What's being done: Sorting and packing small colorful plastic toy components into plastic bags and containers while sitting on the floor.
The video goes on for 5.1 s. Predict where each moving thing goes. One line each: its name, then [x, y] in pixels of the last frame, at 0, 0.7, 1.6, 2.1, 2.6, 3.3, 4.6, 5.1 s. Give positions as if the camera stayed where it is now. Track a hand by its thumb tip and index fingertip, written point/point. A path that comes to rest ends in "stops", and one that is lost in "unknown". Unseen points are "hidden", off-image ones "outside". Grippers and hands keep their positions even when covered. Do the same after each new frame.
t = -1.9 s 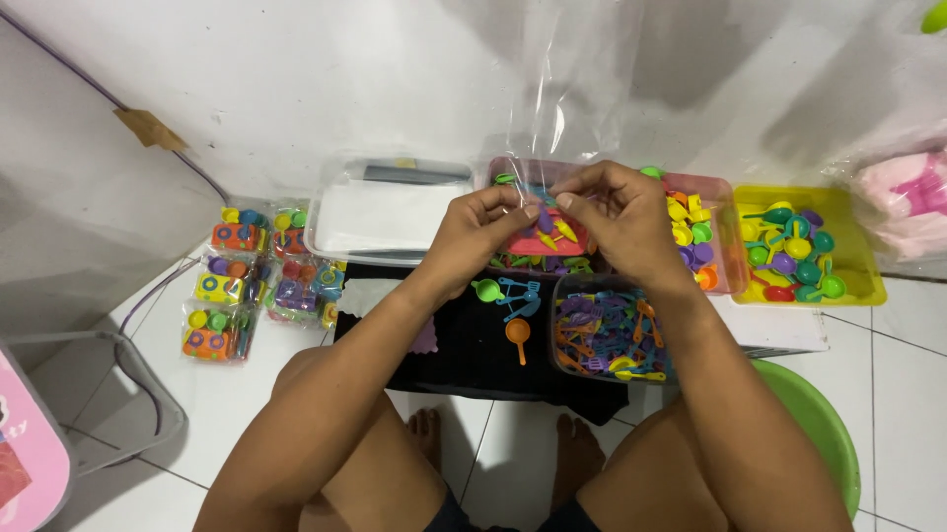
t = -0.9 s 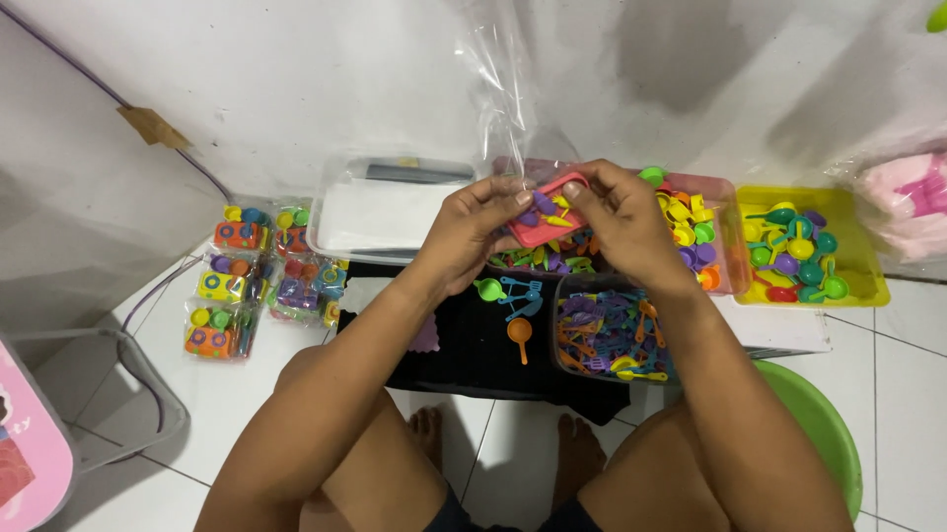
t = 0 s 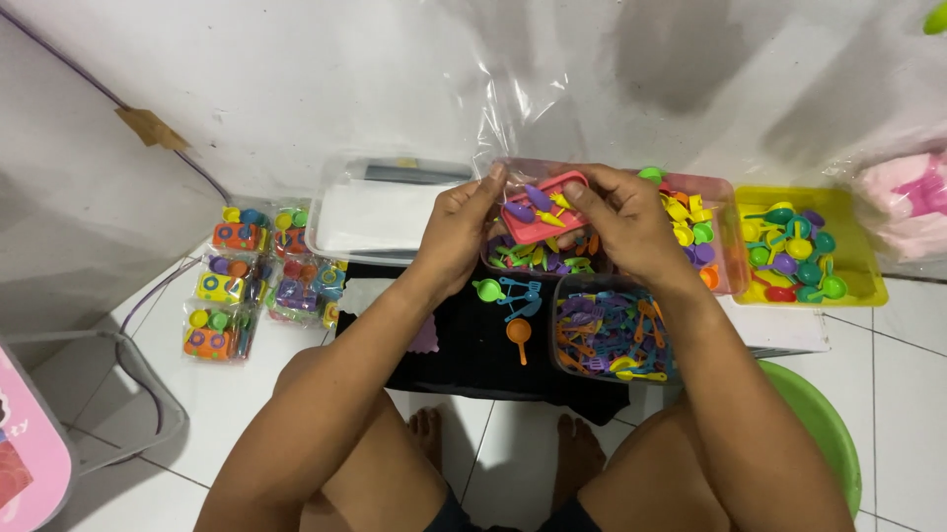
clear plastic bag with pink toy stove: [528, 174] [521, 177] [522, 177] [527, 177] [530, 175] [527, 173] [532, 181] [479, 154]
left hand: [502, 172]/[525, 185] [524, 196]/[520, 199] [519, 185]/[521, 190] [499, 169]/[507, 189] [504, 182]/[509, 179] [526, 198]/[518, 185] [500, 173]/[519, 161] [450, 157]/[467, 146]
right hand: [569, 184]/[554, 173] [570, 196]/[564, 177] [548, 220]/[553, 143] [555, 208]/[566, 140] [563, 197]/[581, 136] [547, 199]/[559, 151] [560, 196]/[558, 183] [533, 258]/[526, 254]

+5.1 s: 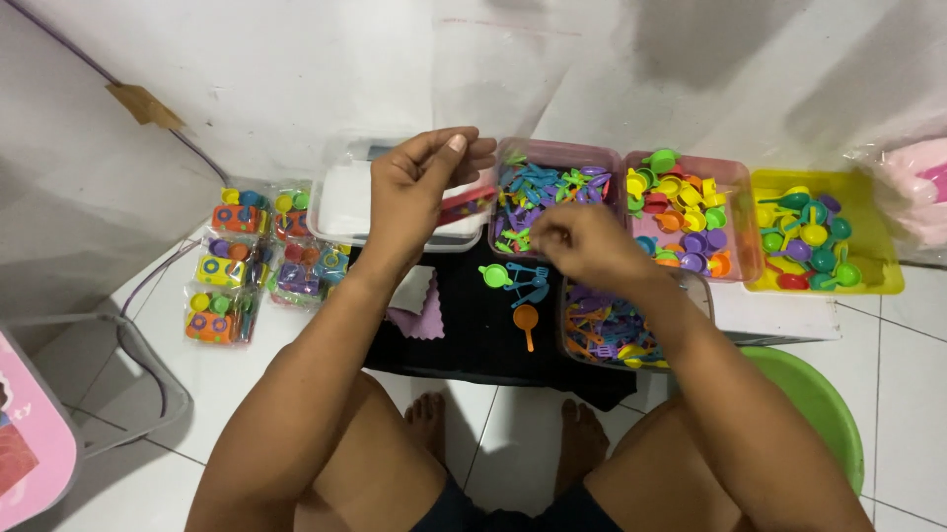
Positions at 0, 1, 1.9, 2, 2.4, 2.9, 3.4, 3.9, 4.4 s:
clear plastic bag with pink toy stove: [485, 140] [486, 143] [502, 145] [504, 145] [504, 149] [553, 181] [570, 190] [558, 196] [560, 200]
blue toy utensil set: [528, 282] hidden hidden hidden [506, 272] [630, 106] [609, 114] [564, 171] [563, 176]
left hand: [454, 143]/[473, 132] [463, 150]/[478, 143] [476, 153]/[490, 145] [478, 156]/[491, 148] [476, 160]/[489, 152] [522, 188]/[535, 179] [537, 203]/[551, 194] [537, 199]/[552, 191] [532, 193]/[543, 187]
right hand: [540, 248]/[532, 245] [514, 290]/[508, 291] [502, 294]/[496, 294] [502, 297]/[491, 292] [523, 274]/[518, 262] [662, 88]/[699, 84] [624, 96]/[652, 85] [590, 137]/[603, 124] [582, 140]/[659, 54]

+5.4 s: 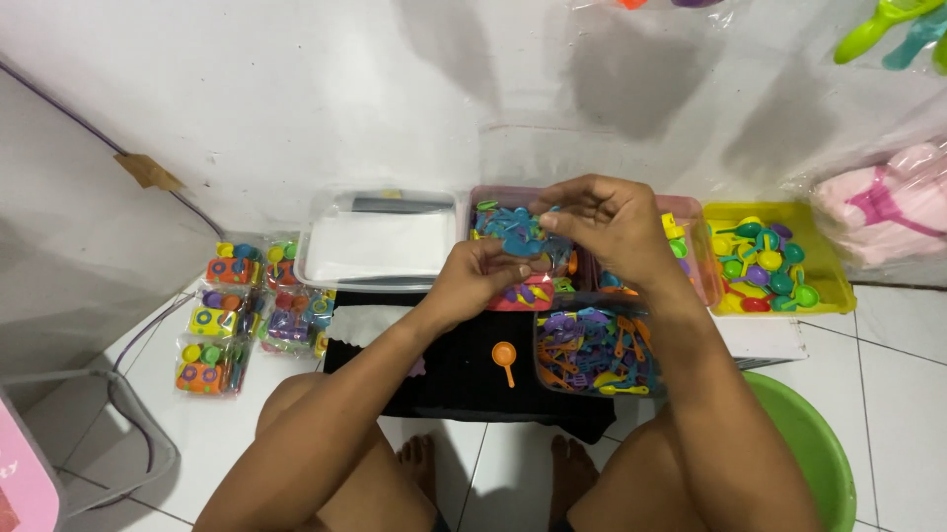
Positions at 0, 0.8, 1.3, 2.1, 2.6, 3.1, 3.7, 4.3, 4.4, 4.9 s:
clear plastic bag with pink toy stove: [528, 248] [517, 235] [477, 179] [481, 172] [478, 176] [484, 194] [502, 191] [502, 202] [498, 199] [489, 214]
blue toy utensil set: [516, 233] [506, 214] [477, 189] [490, 198] [490, 204] [496, 231] [512, 231] [507, 238] [504, 239] [508, 247]
left hand: [526, 274]/[532, 252] [523, 232]/[521, 231] [467, 197]/[466, 220] [475, 203]/[473, 186] [453, 185]/[473, 174] [462, 188]/[484, 181] [486, 209]/[496, 199] [492, 212]/[496, 192] [476, 202]/[491, 186] [501, 218]/[487, 221]
right hand: [543, 222]/[547, 195] [535, 231]/[537, 201] [518, 272]/[520, 259] [523, 262]/[517, 241] [531, 263]/[523, 242] [525, 271]/[518, 245] [518, 284]/[521, 240] [531, 268]/[529, 239] [530, 270]/[526, 242] [516, 279]/[523, 236]

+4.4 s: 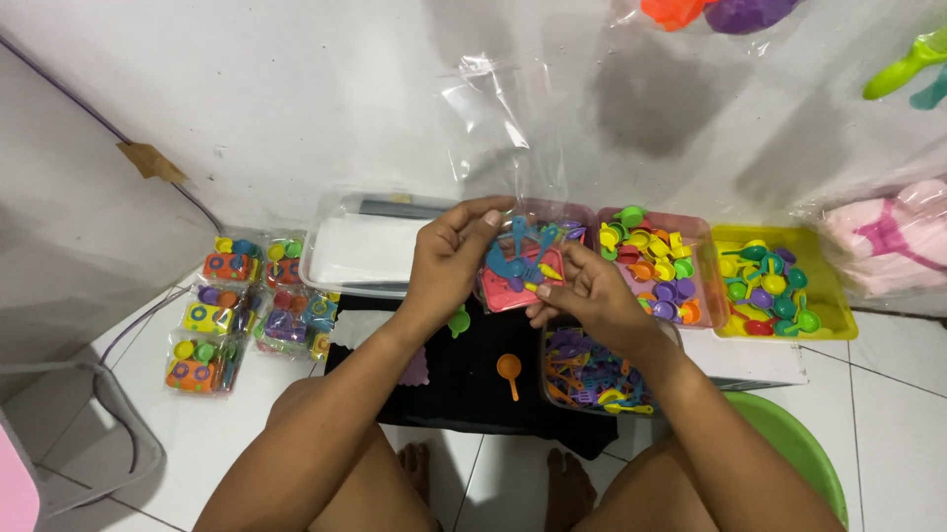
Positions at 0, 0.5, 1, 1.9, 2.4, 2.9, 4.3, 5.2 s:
clear plastic bag with pink toy stove: [515, 214] [504, 228] [511, 230] [517, 215] [503, 199] [507, 208] [509, 210] [512, 242]
blue toy utensil set: [519, 256] [521, 264] [525, 272] [517, 291] [502, 277] [507, 281] hidden hidden
left hand: [495, 217]/[511, 201] [518, 235]/[502, 236] [529, 240]/[522, 215] [508, 220]/[533, 211] [497, 208]/[520, 200] [500, 210]/[523, 206] [513, 233]/[522, 215] [542, 278]/[506, 189]
right hand: [543, 288]/[539, 258] [528, 296]/[535, 252] [555, 260]/[540, 252] [556, 261]/[560, 240] unknown

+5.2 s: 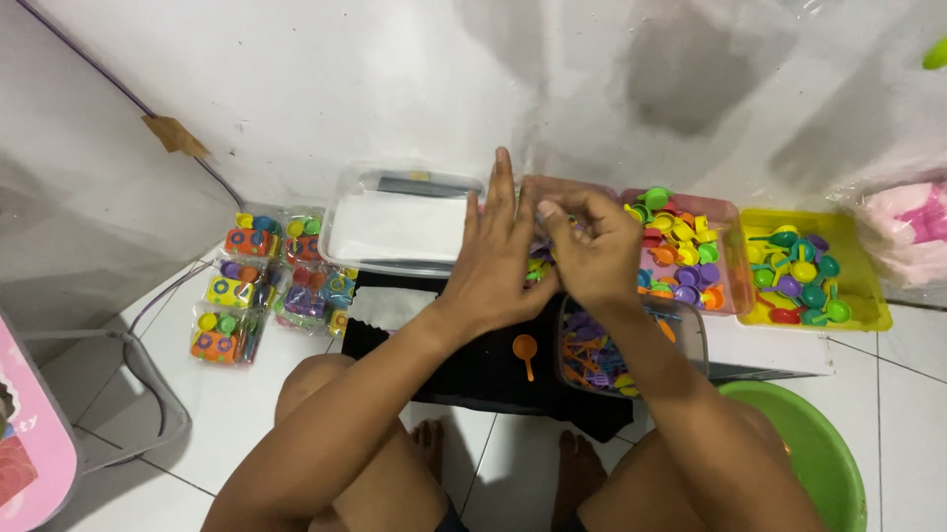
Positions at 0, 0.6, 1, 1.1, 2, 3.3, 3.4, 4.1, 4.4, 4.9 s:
clear plastic bag with pink toy stove: [534, 229] [505, 246] [493, 207] [491, 204] [499, 205] [541, 235] [544, 237] [546, 243] [546, 247] [548, 251]
blue toy utensil set: hidden [495, 275] [471, 242] [470, 249] hidden hidden hidden hidden hidden hidden
small green toy pot: [482, 302] [482, 302] [482, 302] [482, 302] [467, 316] [601, 174] [595, 188] [578, 225] [580, 233] [585, 249]
left hand: [563, 267]/[530, 174] [511, 210]/[502, 195] [484, 184]/[478, 168] [478, 182]/[482, 169] [486, 187]/[495, 176] [540, 230]/[547, 217] [542, 233]/[551, 220] [546, 238]/[553, 223] [545, 239]/[552, 225] [544, 242]/[548, 230]
right hand: [546, 206]/[545, 192] [544, 231]/[545, 217] [501, 299]/[491, 285] [484, 310]/[471, 288] [474, 326]/[482, 329] [657, 192]/[599, 161] [622, 211]/[588, 180] [583, 222]/[588, 217] [587, 224]/[591, 223] [594, 222]/[594, 223]

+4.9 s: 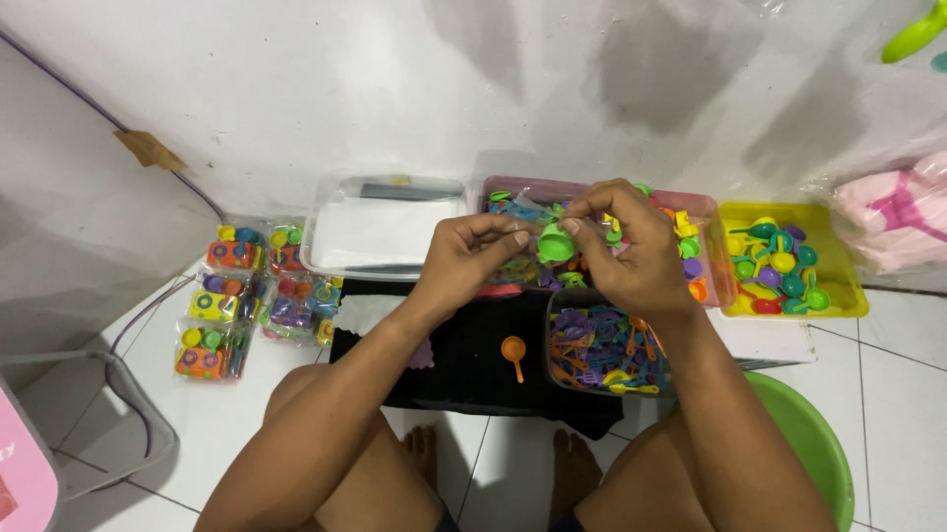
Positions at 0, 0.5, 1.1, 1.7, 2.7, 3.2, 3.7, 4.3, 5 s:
clear plastic bag with pink toy stove: [525, 248] [527, 251] [528, 248] [540, 241] [524, 194] [515, 186] [518, 186] [525, 200] [548, 223]
small green toy pot: [555, 244] [556, 246] [558, 244] [548, 269] [518, 240] [505, 240] [508, 241] [514, 245] [534, 272]
orange toy frying pan: [513, 352] [513, 352] [513, 352] [513, 352] [513, 352] [513, 352] [592, 275] [752, 118] [673, 141]
left hand: [522, 239]/[526, 228] [522, 239]/[525, 226] [525, 239]/[528, 220] [527, 263]/[531, 244] [491, 205]/[499, 192] [484, 207]/[491, 193] [484, 208]/[493, 196] [492, 219]/[503, 209] [517, 245]/[527, 236]
right hand: [569, 217]/[568, 218] [567, 219]/[566, 217] [562, 226]/[564, 226] [594, 205]/[593, 202] [519, 354]/[502, 340] [507, 323]/[512, 322] [513, 359]/[496, 347] [748, 116]/[772, 101] [647, 144]/[659, 138]

